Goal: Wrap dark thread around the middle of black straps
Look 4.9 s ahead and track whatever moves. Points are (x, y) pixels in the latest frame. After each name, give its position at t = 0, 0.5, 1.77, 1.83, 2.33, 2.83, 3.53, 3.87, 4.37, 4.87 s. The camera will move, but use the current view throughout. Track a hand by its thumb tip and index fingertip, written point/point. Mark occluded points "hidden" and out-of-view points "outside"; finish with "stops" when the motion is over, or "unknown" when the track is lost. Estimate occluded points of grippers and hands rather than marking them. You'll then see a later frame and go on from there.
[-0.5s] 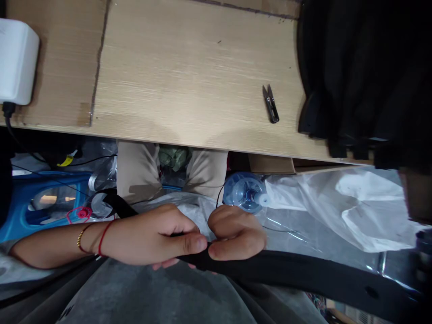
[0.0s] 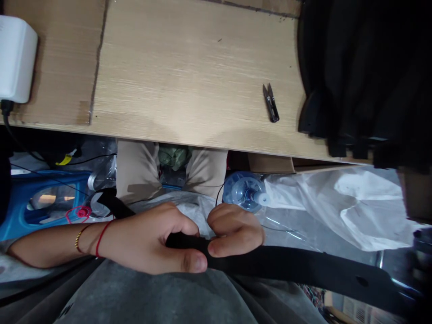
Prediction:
black plastic strap: (200, 247) (205, 251) (205, 253) (205, 252) (206, 259) (210, 238) (198, 203) (200, 204) (197, 244) (189, 231)
dark thread: (208, 252) (212, 253) (211, 255) (211, 254) (218, 262) (213, 238) (201, 212) (209, 214) (200, 235) hidden
left hand: (204, 263)/(174, 249) (201, 249)/(196, 251) (205, 247)/(194, 245) (203, 243)/(192, 247) (200, 246)/(199, 246) (214, 238)/(197, 251) (199, 194)/(185, 201) (200, 195)/(185, 200) (197, 238)/(189, 241) (181, 226)/(183, 220)

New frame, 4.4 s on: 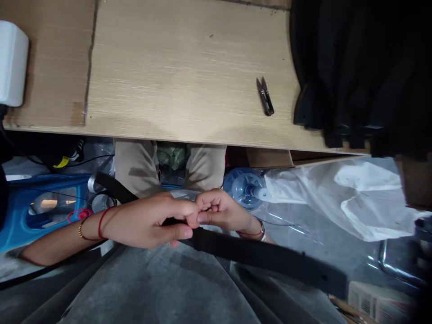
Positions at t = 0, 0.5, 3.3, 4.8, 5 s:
black plastic strap: (194, 238) (188, 227) (140, 183) (178, 201) (180, 206)
dark thread: (197, 229) hidden (214, 210) (185, 208) (184, 209)
left hand: (194, 232)/(186, 235) (179, 222)/(181, 216) (149, 181)/(150, 180) (181, 194)/(175, 189) (181, 199)/(178, 200)

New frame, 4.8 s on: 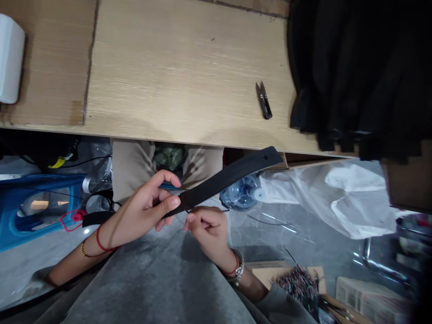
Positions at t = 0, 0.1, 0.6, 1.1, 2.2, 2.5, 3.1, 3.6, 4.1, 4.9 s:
black plastic strap: (181, 202) (182, 207) (171, 249) (173, 250) (159, 195) (162, 213) (166, 205) (169, 202) (175, 205) (183, 248)
dark thread: (187, 210) (186, 210) (176, 243) (182, 236) (184, 212) (191, 219) (177, 227) (183, 225) (187, 220) (193, 232)
left hand: (184, 195)/(177, 191) (184, 201)/(181, 201) (173, 245)/(168, 249) (175, 246)/(177, 240) (171, 190)/(168, 188) (166, 210)/(168, 210) (173, 202)/(173, 198) (176, 199)/(171, 196) (180, 198)/(171, 195) (188, 244)/(179, 247)
right hand: (187, 213)/(186, 234) (186, 215)/(185, 231) (180, 238)/(187, 245) (185, 234)/(182, 244) (194, 224)/(187, 238) (201, 227)/(196, 242) (181, 249)/(173, 262) (187, 247)/(181, 267) (190, 229)/(187, 245) (195, 220)/(197, 232)

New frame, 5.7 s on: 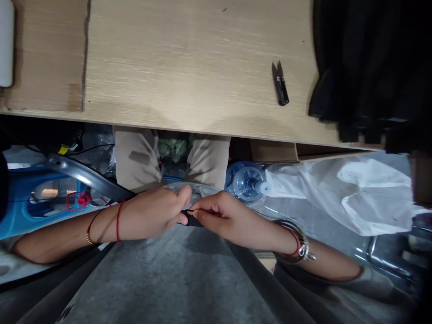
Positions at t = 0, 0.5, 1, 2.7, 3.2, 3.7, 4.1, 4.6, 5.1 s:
black plastic strap: (186, 218) (180, 196) (173, 189) (194, 166) outside outside outside outside hidden
dark thread: (191, 212) (191, 206) (185, 204) (231, 206) (263, 50) (254, 29) (252, 35) (255, 39) outside
left hand: (186, 216)/(184, 208) (186, 196)/(181, 191) (179, 187)/(167, 186) (216, 157)/(201, 159) unknown
right hand: (195, 213)/(202, 232) (193, 212)/(206, 227) (188, 214)/(181, 220) (263, 231)/(285, 256) unknown

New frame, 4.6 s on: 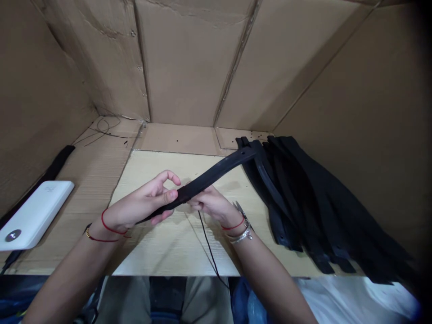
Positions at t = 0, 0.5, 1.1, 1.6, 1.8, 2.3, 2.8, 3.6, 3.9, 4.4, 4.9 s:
black plastic strap: (178, 197) (192, 191) (181, 187) (182, 191) (183, 191) (185, 195) (186, 196) (187, 198) (188, 199) (185, 200) (182, 197)
dark thread: (205, 234) (211, 232) (215, 228) (217, 235) (216, 232) (220, 238) (202, 195) (204, 198) (206, 198) (209, 199) (193, 195)
left hand: (183, 188)/(179, 188) (196, 182)/(195, 188) (184, 188)/(180, 191) (188, 182)/(189, 188) (190, 183)/(185, 188) (192, 184)/(189, 190) (194, 184)/(188, 192) (192, 190)/(191, 196) (191, 187)/(191, 197) (188, 185)/(180, 194) (185, 183)/(178, 190)
right hand: (184, 197)/(187, 197) (198, 187)/(190, 187) (194, 181)/(192, 184) (192, 190)/(189, 185) (192, 191)/(190, 187) (193, 191)/(195, 192) (195, 192)/(196, 192) (196, 194)/(200, 196) (199, 192)/(204, 196) (193, 194)/(198, 194) (194, 197)/(195, 203)

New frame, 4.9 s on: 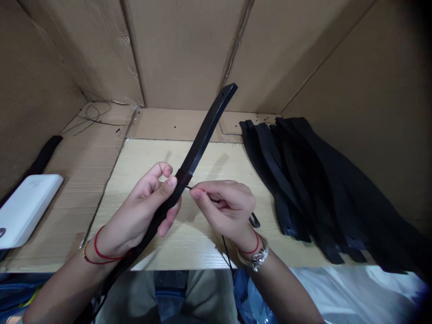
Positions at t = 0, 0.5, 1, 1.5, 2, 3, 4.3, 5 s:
black plastic strap: (176, 191) (173, 189) (176, 192) (178, 191) (178, 190) outside (157, 321) outside
dark thread: (190, 188) (190, 195) (217, 223) (219, 220) (217, 219) outside outside (235, 301)
left hand: (180, 174)/(171, 182) (180, 191)/(194, 180) (183, 199)/(201, 182) (183, 201)/(198, 190) (181, 193)/(199, 181) outside (167, 311)/(179, 305) outside
right hand: (190, 190)/(192, 198) (189, 196)/(197, 205) (189, 195)/(193, 200) (194, 194)/(198, 197) (190, 191)/(196, 195) outside outside (303, 305)/outside

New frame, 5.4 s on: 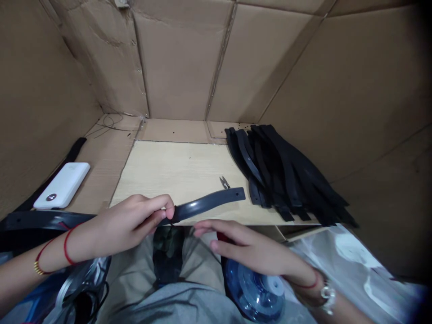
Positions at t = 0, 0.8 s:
black plastic strap: (162, 217) (172, 222)
left hand: (163, 211)/(168, 220) (176, 212)/(170, 217)
right hand: (210, 246)/(195, 233) (191, 223)/(191, 244)

